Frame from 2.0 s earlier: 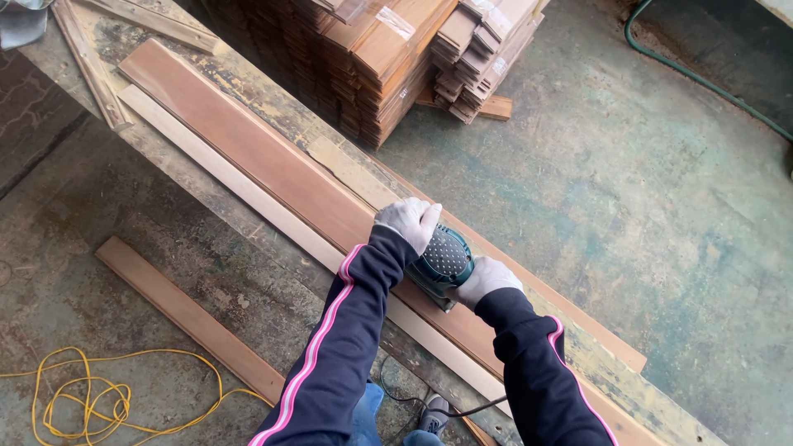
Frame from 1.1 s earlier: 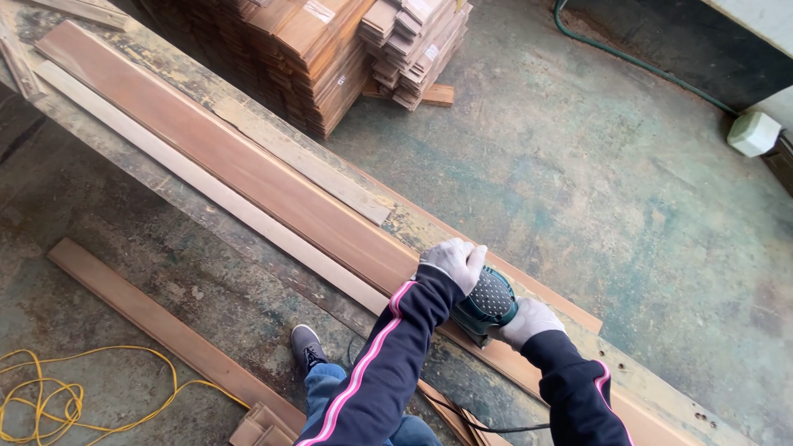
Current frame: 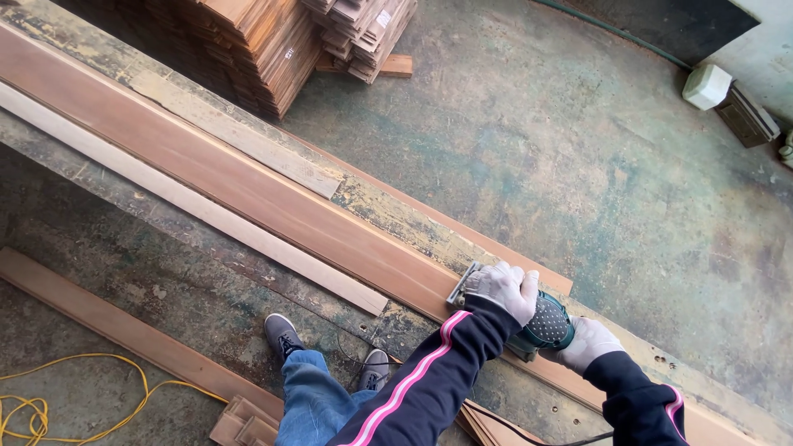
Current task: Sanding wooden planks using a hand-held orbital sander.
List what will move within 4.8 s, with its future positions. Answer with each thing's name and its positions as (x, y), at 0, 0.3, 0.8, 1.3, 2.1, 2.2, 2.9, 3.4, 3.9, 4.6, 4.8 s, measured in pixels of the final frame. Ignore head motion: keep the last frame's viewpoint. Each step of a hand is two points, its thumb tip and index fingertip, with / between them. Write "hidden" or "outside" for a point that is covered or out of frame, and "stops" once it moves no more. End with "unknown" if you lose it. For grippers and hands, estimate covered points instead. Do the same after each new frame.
teal electric orbital sander: (544, 323) (521, 310) (474, 280) (413, 255) (311, 201) (296, 190) (218, 140) (185, 122) (159, 107) (227, 142) (251, 155)
left hand: (535, 273)/(518, 282) (509, 259)/(496, 271) (456, 227)/(447, 240) (392, 202)/(387, 218) (279, 144)/(284, 163) (265, 134)/(270, 154) (186, 84)/(196, 107) (149, 65)/(162, 89) (122, 49)/(136, 76) (199, 86)/(207, 107) (224, 97)/(231, 120)
right hand: (543, 355)/(554, 342) (520, 341)/(533, 330) (476, 311)/(492, 298) (420, 287)/(439, 269) (325, 233)/(346, 219) (309, 223)/(330, 212) (232, 173)/(257, 164) (198, 155)/(226, 146) (171, 142)/(202, 130) (234, 173)/(259, 171) (260, 188)/(283, 186)

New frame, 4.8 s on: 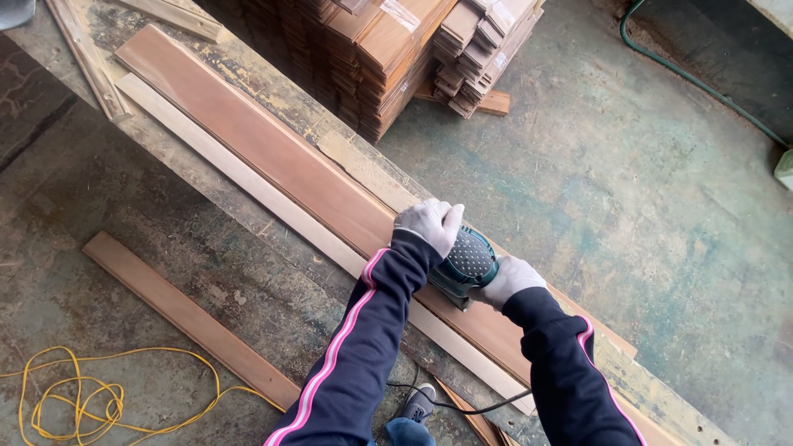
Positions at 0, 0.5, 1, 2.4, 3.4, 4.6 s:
teal electric orbital sander: (466, 259) (453, 264) (459, 262) (641, 407) (530, 343) (383, 232)
left hand: (459, 205)/(448, 219) (445, 212)/(435, 226) (452, 208)/(443, 220) (648, 362)/(624, 363) (524, 294)/(512, 302) (366, 177)/(361, 191)
right hand: (469, 293)/(486, 290) (458, 298)/(476, 285) (465, 298)/(481, 287) (630, 434)/(639, 425) (530, 373)/(541, 354) (389, 265)/(411, 252)

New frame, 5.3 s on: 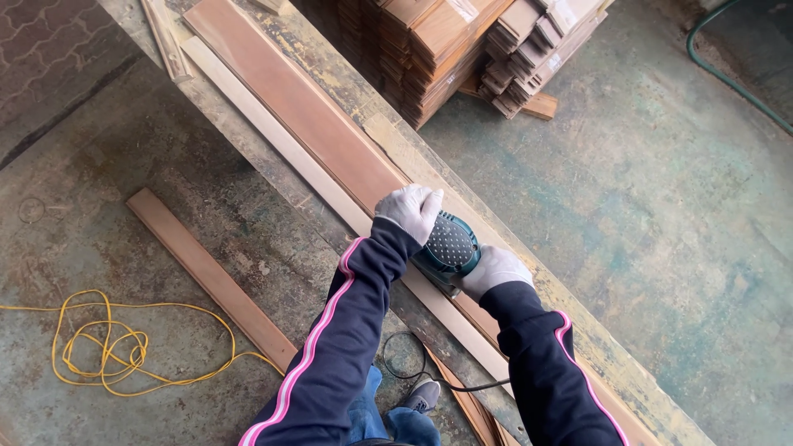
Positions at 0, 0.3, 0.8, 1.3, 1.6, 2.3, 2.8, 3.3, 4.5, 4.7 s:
teal electric orbital sander: (449, 247) (488, 289) (562, 362) (639, 432) outside outside (629, 384) (597, 350) (427, 217) (437, 223)
left hand: (437, 191)/(432, 203) (483, 237)/(474, 245) (565, 310)/(551, 314) (650, 383)/(625, 384) (693, 422)/(664, 423) (718, 412)/(669, 408) (649, 336)/(617, 339) (608, 297)/(583, 305) (435, 177)/(424, 193) (435, 177)/(428, 194)
right hand: (448, 277)/(469, 268) (488, 321)/(507, 310) (560, 392)/(576, 377) outside/(643, 443) outside outside (623, 417)/(638, 404) (592, 384)/(606, 366) (471, 291)/(481, 288) (474, 296)/(480, 291)

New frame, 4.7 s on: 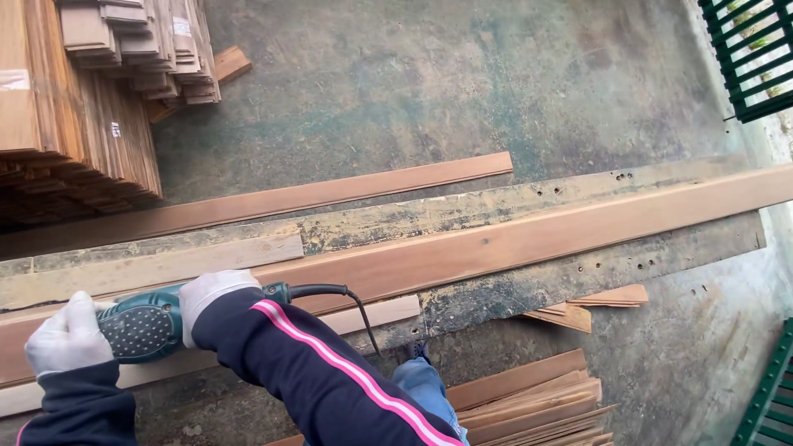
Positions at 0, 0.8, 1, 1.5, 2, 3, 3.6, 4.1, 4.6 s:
teal electric orbital sander: (139, 330) (450, 271) (519, 253) (589, 225) (576, 219) (437, 246) (479, 244) (415, 274) (477, 268)
left hand: (93, 295)/(122, 305) (410, 240)/(406, 255) (489, 222)/(481, 239) (569, 195)/(556, 214) (555, 188)/(543, 206) (400, 215)/(398, 230) (447, 210)/(442, 226) (465, 242)/(454, 254) (454, 263)/(442, 278)
right hand: (235, 342)/(246, 325) (481, 274)/(472, 265) (538, 270)/(533, 251) (597, 243)/(595, 223) (585, 241)/(581, 222) (466, 261)/(458, 238) (500, 259)/(496, 243) (469, 264)/(465, 253) (524, 279)/(514, 270)

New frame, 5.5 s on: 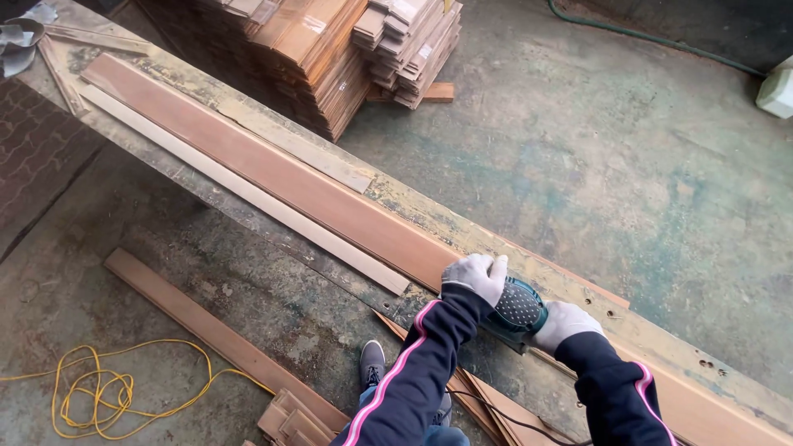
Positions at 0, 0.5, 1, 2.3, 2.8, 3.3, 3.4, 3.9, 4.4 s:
teal electric orbital sander: (517, 308) (452, 269) (404, 240) (430, 259) (524, 320) (486, 298) (472, 289) (417, 253) (373, 223)
left hand: (504, 257)/(493, 272) (434, 221)/(429, 235) (386, 192)/(386, 209) (405, 210)/(404, 228) (507, 268)/(497, 281) (469, 246)/(461, 262) (455, 239)/(449, 256) (400, 204)/(397, 224) (354, 175)/(356, 193)
right hand: (523, 338)/(535, 325) (459, 299)/(472, 282) (416, 269)/(432, 254) (439, 286)/(455, 271) (530, 344)/(547, 336) (488, 323)/(511, 311) (475, 315)/(499, 302) (421, 278)/(442, 267) (378, 248)/(398, 237)

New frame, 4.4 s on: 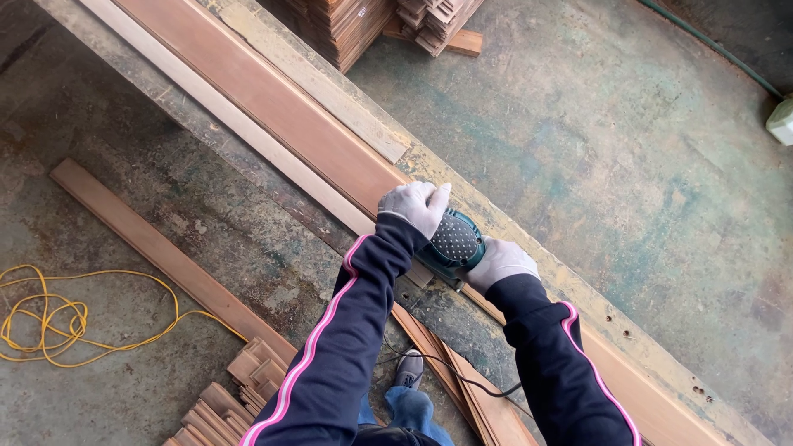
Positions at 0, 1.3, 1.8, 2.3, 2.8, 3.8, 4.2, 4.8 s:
teal electric orbital sander: (452, 242) (478, 264) (580, 352) (634, 384) (615, 363) (485, 254) (430, 204) (383, 175)
left hand: (446, 185)/(436, 203) (471, 208)/(458, 226) (580, 299)/(556, 309) (642, 334)/(613, 337) (621, 312)/(594, 317) (478, 196)/(467, 212) (417, 146)/(410, 164) (368, 115)/(364, 139)
right hand: (454, 272)/(473, 261) (480, 292)/(498, 279) (575, 374)/(591, 365) (621, 407)/(634, 398) (606, 391)/(619, 377) (489, 287)/(507, 269) (437, 239)/(456, 222) (396, 211)/(416, 198)

